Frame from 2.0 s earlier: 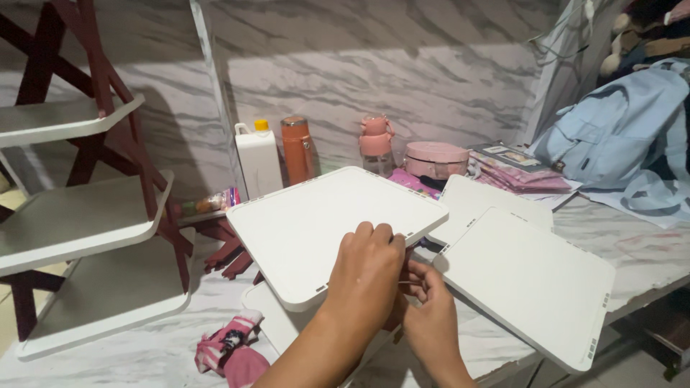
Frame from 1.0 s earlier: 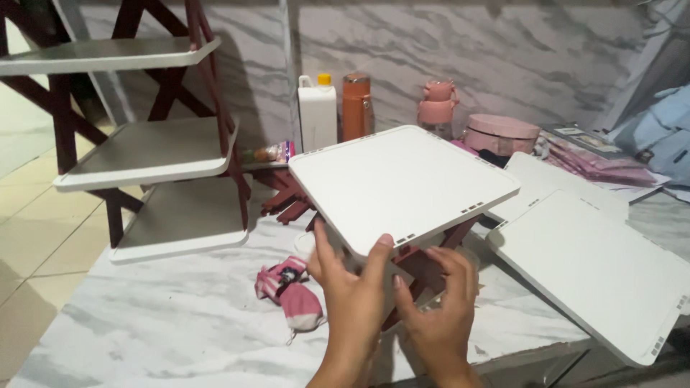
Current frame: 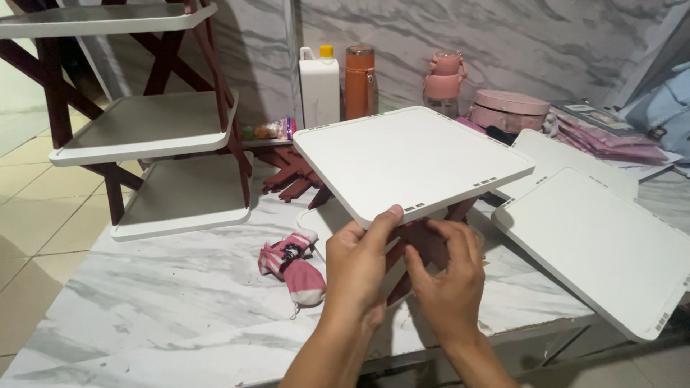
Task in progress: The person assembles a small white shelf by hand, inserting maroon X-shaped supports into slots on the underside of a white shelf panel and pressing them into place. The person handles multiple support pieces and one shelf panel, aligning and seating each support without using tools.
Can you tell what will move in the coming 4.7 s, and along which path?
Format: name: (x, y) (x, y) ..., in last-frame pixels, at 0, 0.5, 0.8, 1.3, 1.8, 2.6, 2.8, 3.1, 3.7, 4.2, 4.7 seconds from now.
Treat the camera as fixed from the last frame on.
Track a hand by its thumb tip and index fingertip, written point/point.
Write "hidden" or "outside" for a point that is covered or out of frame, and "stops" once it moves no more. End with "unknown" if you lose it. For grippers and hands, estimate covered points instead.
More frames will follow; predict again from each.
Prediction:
small white shelf with maroon X-shaped supports: (410, 170) (411, 169) (410, 171) (407, 170) (396, 165) (402, 169) (401, 168) (402, 169) (401, 170) (399, 169) (396, 166)
left hand: (393, 209)/(396, 223) (392, 205)/(401, 215) (395, 213)/(403, 218) (380, 216)/(325, 212) (470, 198)/(474, 181) (463, 205)/(469, 184) (466, 204)/(473, 178) (466, 215)/(474, 184) (464, 218)/(473, 187) (468, 215)/(469, 199) (483, 176)/(476, 170)
right hand: (407, 249)/(428, 224) (409, 249)/(431, 224) (408, 249)/(431, 224) (435, 252)/(445, 221) (465, 214)/(485, 189) (465, 216)/(480, 186) (462, 220)/(480, 186) (465, 218)/(483, 189) (460, 223)/(485, 189) (464, 222)/(471, 204) (490, 223)/(476, 208)

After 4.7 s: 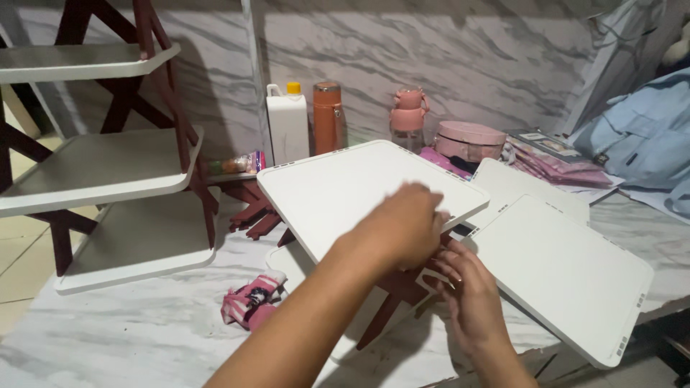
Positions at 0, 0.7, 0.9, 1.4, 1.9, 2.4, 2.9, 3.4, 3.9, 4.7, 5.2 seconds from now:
small white shelf with maroon X-shaped supports: (361, 202) (362, 204) (371, 199) (368, 207) (364, 201) (344, 199) (362, 200) (368, 199) stops
left hand: (444, 213)/(438, 205) (430, 259)/(427, 206) (415, 273)/(426, 219) (374, 279)/(415, 242) (343, 261)/(377, 232) (405, 259)/(400, 239) (408, 254)/(417, 236) (411, 254)/(432, 215) (414, 254)/(430, 218) (414, 251)/(429, 224) (402, 240)/(406, 236)
right hand: (455, 256)/(441, 240) (448, 251)/(447, 234) (439, 238)/(440, 231) (436, 250)/(431, 239) (422, 248)/(430, 230) (395, 286)/(415, 261) (427, 285)/(439, 259) (438, 249)/(447, 232) (433, 252)/(440, 233) (429, 252)/(437, 233) (428, 256)/(438, 236)

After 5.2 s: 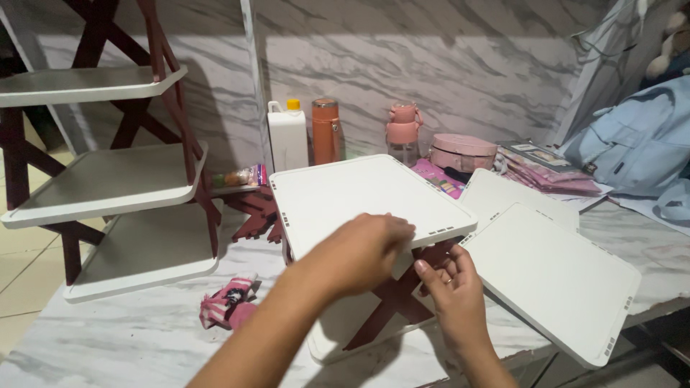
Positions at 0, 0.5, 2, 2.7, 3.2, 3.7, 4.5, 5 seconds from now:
left hand: (396, 248)/(399, 245) (374, 258)/(382, 237) (364, 267)/(380, 233) (355, 235)/(365, 224) (361, 246)/(372, 233) (392, 248)/(380, 245) (430, 257)/(424, 240) (429, 251)/(430, 235)
right hand: (422, 265)/(432, 245) (368, 305)/(399, 266) (376, 297)/(387, 267) (409, 332)/(407, 285) (371, 296)/(403, 247) (401, 295)/(435, 257) (431, 280)/(445, 269) (424, 272)/(445, 255)

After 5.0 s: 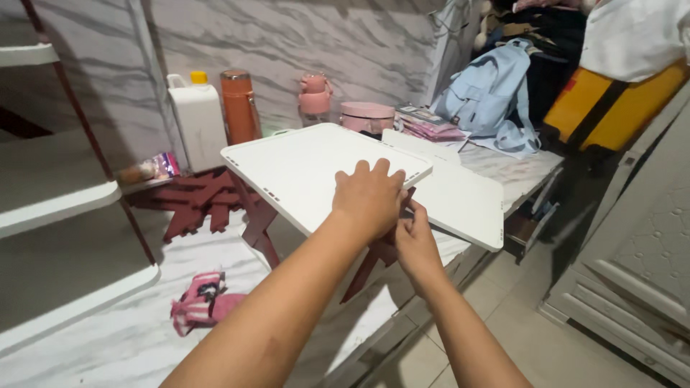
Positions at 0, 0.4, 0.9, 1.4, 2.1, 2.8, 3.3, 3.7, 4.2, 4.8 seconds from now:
left hand: (402, 195)/(396, 184) (400, 198)/(399, 178) (399, 207)/(400, 193) (390, 208)/(392, 197) (391, 212)/(412, 193) (389, 219)/(407, 206) (387, 218)/(404, 202) (370, 199)/(380, 195) (361, 198)/(372, 190) (361, 199)/(372, 188)
right hand: (394, 217)/(402, 201) (390, 218)/(406, 199) (390, 225)/(405, 210) (397, 223)/(413, 207) (394, 224)/(413, 208) (397, 232)/(408, 218) (397, 231)/(401, 217) (404, 227)/(407, 188) (405, 236)/(367, 198) (404, 239)/(368, 199)

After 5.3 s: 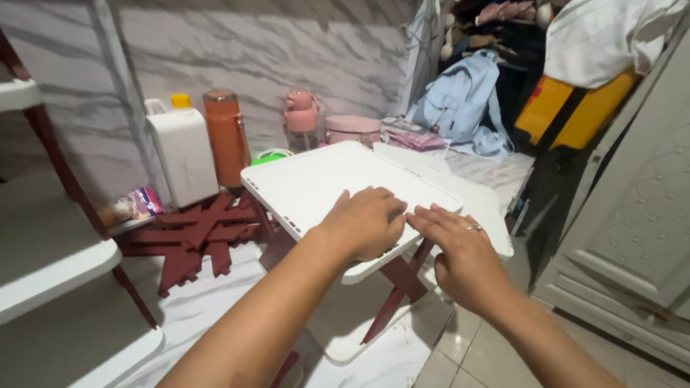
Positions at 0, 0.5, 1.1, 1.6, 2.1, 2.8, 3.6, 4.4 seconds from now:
small white shelf with maroon X-shaped supports: (341, 194) (351, 205) (355, 195) (359, 209) (359, 210) (364, 208) (364, 204) (347, 196)
left hand: (400, 220)/(400, 208) (419, 277)/(414, 231) (399, 228)/(393, 208) (267, 172)/(279, 178) (262, 175)/(273, 175) (331, 219)/(258, 211) (290, 218)/(278, 201) (424, 266)/(424, 220)
right hand: (450, 258)/(412, 218) (469, 239)/(441, 205) (485, 245)/(451, 211) (461, 235)/(440, 207) (455, 243)/(437, 206) (441, 259)/(431, 251) (424, 298)/(427, 275) (416, 252)/(430, 214)

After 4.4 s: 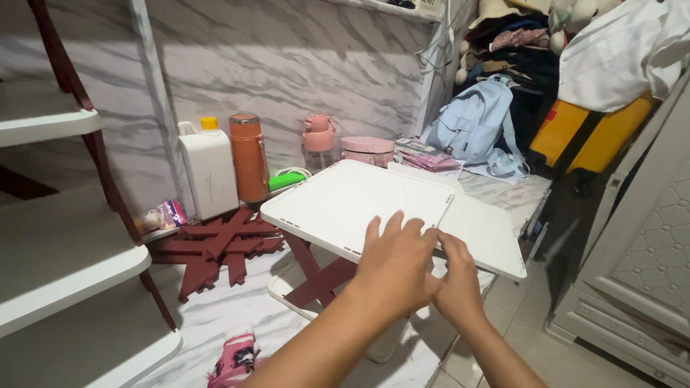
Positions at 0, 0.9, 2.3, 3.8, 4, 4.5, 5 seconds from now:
left hand: (428, 280)/(429, 236) (406, 269)/(417, 229) (404, 264)/(417, 230) (406, 269)/(418, 231) (409, 272)/(418, 232) (426, 257)/(418, 246) (433, 250)/(419, 243)
right hand: (423, 268)/(436, 232) (419, 257)/(424, 236) (421, 259)/(431, 235) (417, 263)/(429, 239) (418, 264)/(429, 239) (420, 274)/(424, 250) (437, 245)/(459, 221)

